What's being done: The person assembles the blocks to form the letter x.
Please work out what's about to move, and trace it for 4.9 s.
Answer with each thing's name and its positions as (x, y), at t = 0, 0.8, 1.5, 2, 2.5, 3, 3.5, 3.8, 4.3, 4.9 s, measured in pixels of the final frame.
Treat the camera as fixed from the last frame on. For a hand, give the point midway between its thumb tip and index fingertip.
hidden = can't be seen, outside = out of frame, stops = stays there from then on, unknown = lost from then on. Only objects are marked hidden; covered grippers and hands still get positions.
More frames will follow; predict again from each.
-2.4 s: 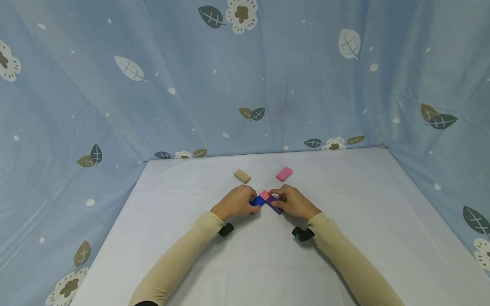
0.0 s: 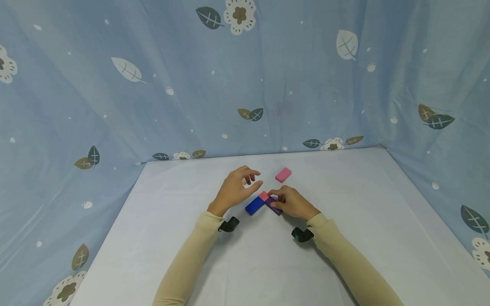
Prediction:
left hand: (260, 181) (258, 182) (257, 187) (257, 191) (258, 197) stops

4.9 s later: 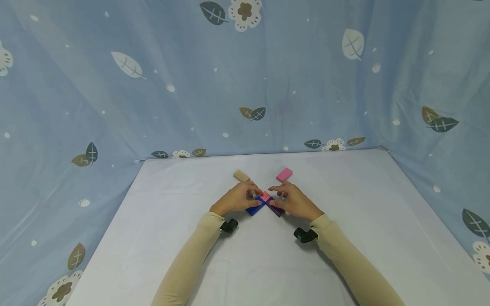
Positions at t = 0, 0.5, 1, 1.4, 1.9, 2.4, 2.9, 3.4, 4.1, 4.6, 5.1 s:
right hand: (269, 198) (272, 190) (282, 178) (288, 172) (290, 169) (290, 171) (288, 173) (285, 175) stops

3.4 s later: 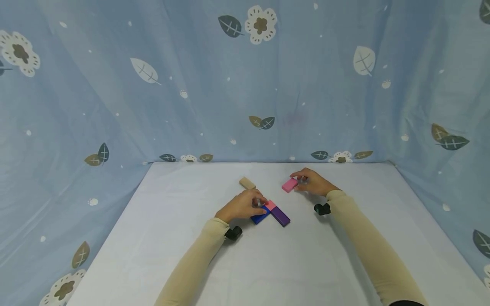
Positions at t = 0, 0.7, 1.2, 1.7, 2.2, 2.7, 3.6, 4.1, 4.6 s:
pink rectangular block: (290, 184) (289, 185) (290, 186) (291, 186) (291, 187) (290, 187) (286, 189) (284, 190) (282, 191)
right hand: (292, 184) (290, 186) (291, 187) (292, 187) (291, 188) (290, 188) (286, 189) (284, 191) (282, 192)

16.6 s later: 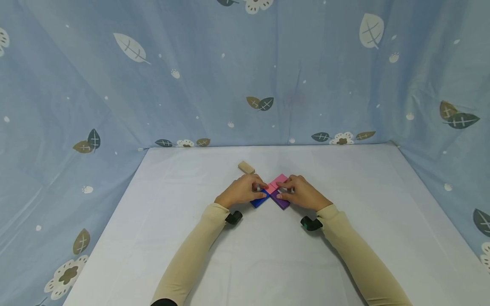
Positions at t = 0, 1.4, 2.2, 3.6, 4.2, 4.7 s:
left hand: (265, 194) (254, 182) (243, 168) (245, 171) stops

